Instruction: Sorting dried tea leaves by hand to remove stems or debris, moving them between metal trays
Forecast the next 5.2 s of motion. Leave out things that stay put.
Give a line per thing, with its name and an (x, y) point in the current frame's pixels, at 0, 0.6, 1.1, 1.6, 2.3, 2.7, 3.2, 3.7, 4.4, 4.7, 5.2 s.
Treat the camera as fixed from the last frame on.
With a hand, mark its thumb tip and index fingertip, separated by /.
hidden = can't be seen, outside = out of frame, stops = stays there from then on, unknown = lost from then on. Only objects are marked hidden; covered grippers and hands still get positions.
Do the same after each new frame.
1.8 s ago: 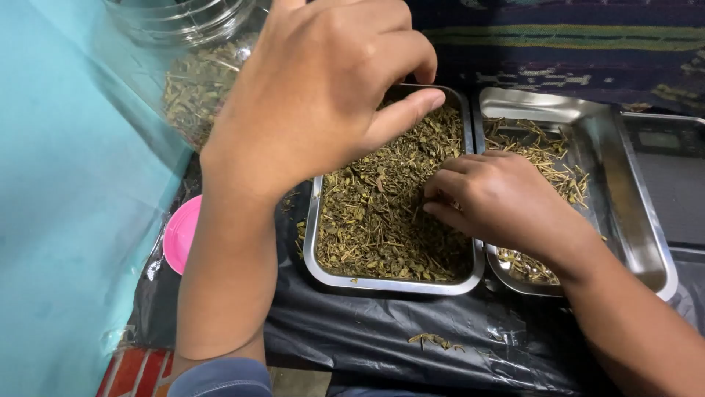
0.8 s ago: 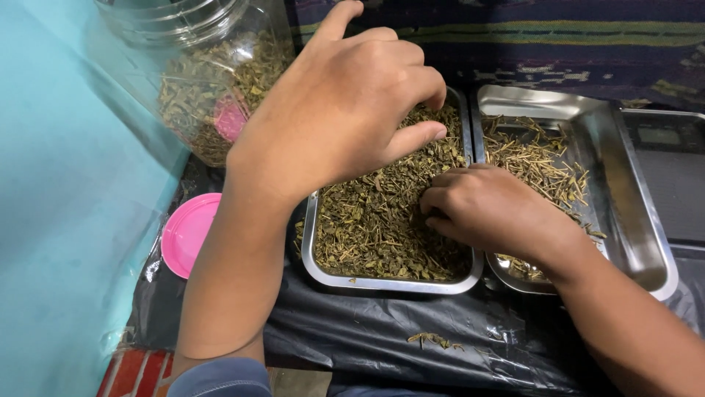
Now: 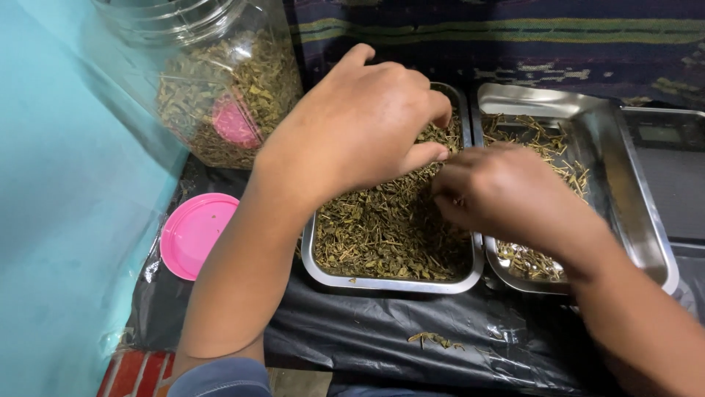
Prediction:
thin dried tea stem: hidden (446, 187) (466, 166) (465, 165) (456, 169) (463, 169) (455, 167) (451, 166) (448, 179) (446, 187) (445, 172)
left hand: (442, 153)/(429, 125) (439, 170)/(436, 151) (464, 178)/(439, 170) (467, 179)/(437, 163) (455, 178)/(419, 170) (463, 179)/(417, 172) (439, 161)/(400, 171) (437, 156)/(407, 168) (443, 168)/(409, 167) (431, 175)/(406, 172) (436, 169)/(401, 173)
right hand: (441, 196)/(441, 194) (440, 170)/(450, 164) (444, 175)/(468, 156) (444, 171)/(460, 156) (445, 165)/(461, 159) (447, 167)/(464, 164) (447, 164)/(464, 164) (447, 163)/(461, 165) (440, 171)/(451, 171) (435, 183)/(449, 177) (437, 167)/(456, 171)

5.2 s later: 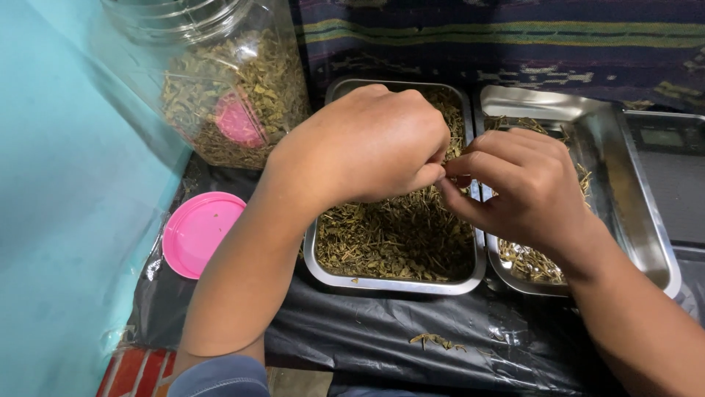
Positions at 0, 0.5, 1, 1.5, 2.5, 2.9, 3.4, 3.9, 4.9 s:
thin dried tea stem: (445, 174) (444, 175) (443, 177) (444, 177) (445, 177) (443, 175) (447, 180) (446, 190) (448, 172)
left hand: (435, 171)/(400, 175) (435, 168)/(414, 176) (433, 164)/(408, 173) (430, 164)/(406, 171) (431, 168)/(409, 173) (429, 163)/(406, 170) (431, 162)/(409, 168) (428, 173)/(406, 178) (433, 165)/(417, 166)

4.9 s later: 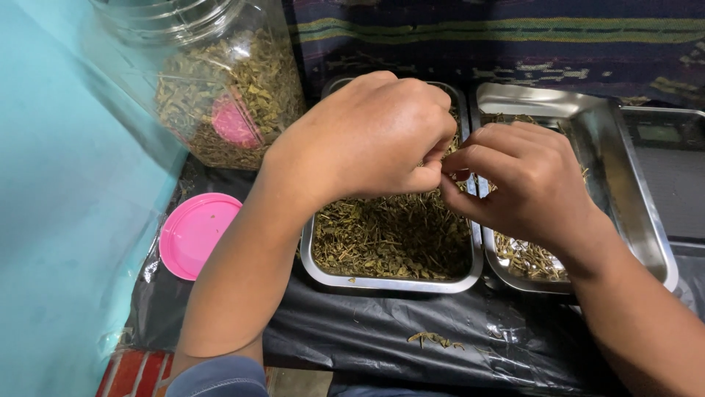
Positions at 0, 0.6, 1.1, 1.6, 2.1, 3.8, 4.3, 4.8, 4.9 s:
left hand: (429, 163)/(412, 164) (449, 144)/(423, 140) (436, 132)/(419, 129) (417, 169)/(408, 150) (387, 183)/(373, 165) outside/(268, 6) unknown
right hand: (443, 164)/(456, 172) (446, 157)/(464, 162) (507, 127)/(520, 126) (553, 141)/(560, 103) (509, 181)/(514, 124) (457, 223)/(436, 170) (457, 220)/(438, 171) (466, 216)/(451, 168) (472, 215)/(455, 167)

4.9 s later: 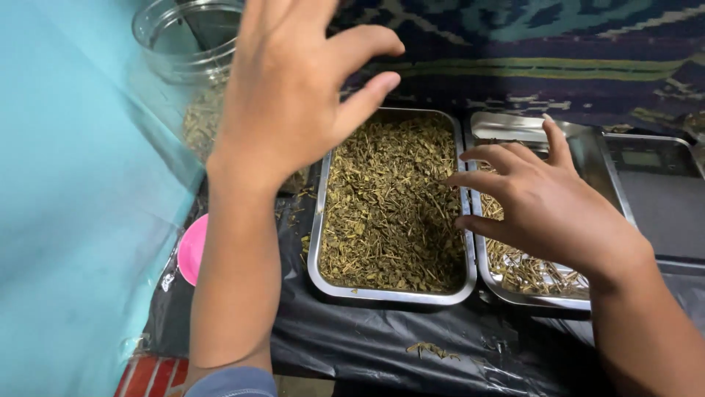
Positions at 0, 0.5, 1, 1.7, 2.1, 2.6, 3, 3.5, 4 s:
short dried tea stem: hidden hidden hidden hidden hidden (457, 172) (447, 169) (464, 160) hidden
left hand: (396, 71)/(388, 43) (401, 143)/(390, 120) (376, 169)/(365, 172) (412, 167)/(401, 162) (453, 180)/(445, 171) (457, 173)/(447, 165) (445, 168)/(439, 157) (428, 156)/(428, 141) outside
right hand: (465, 226)/(449, 183) (469, 230)/(456, 183) (468, 233)/(450, 191) (460, 232)/(444, 185) (445, 200)/(447, 166) (446, 187)/(442, 178) (451, 181)/(445, 176) (473, 174)/(474, 165) (522, 172)/(530, 132)

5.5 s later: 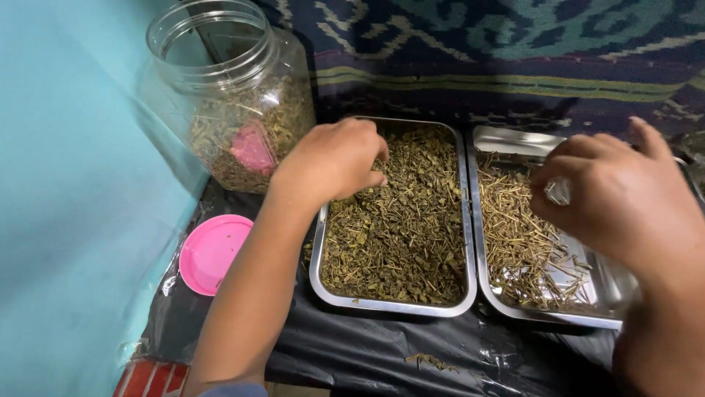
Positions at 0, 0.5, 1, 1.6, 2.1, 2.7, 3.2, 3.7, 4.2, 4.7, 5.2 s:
small dried tea leaf: hidden hidden (404, 188) (402, 154) (284, 27) (235, 22) hidden hidden hidden hidden hidden
left hand: (383, 187)/(380, 164) (383, 212)/(361, 198) (403, 195)/(395, 190) (403, 164)/(387, 153) (290, 31)/(271, 28) (241, 23)/(234, 34) (260, 30)/(252, 20) (318, 28)/(289, 20) (366, 50)/(354, 38) (389, 72)/(376, 64) (417, 126)/(411, 103)
right hand: (532, 196)/(532, 189) (506, 211)/(514, 174) (487, 225)/(487, 182) (472, 237)/(470, 191) (462, 242)/(457, 199) (457, 247)/(452, 200) (452, 255)/(443, 207) (449, 254)/(441, 208) (434, 253)/(435, 229) (427, 253)/(430, 233) (419, 241)/(418, 212)

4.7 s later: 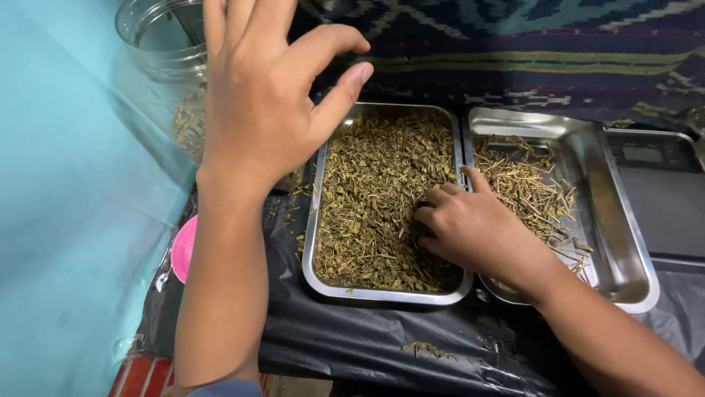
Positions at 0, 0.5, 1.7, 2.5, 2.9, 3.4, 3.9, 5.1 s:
left hand: (366, 56)/(352, 48) (402, 113)/(393, 88) (404, 128)/(398, 107) (410, 135)/(404, 116) (409, 134)/(403, 116) (410, 133)/(404, 115) (409, 134)/(406, 114) (409, 144)/(403, 126)
right hand: (422, 244)/(424, 224) (412, 232)/(411, 203) (418, 249)/(397, 199) (415, 250)/(398, 208) (412, 238)/(417, 224) (407, 247)/(391, 213) (395, 241)/(389, 214) (422, 193)/(422, 190)

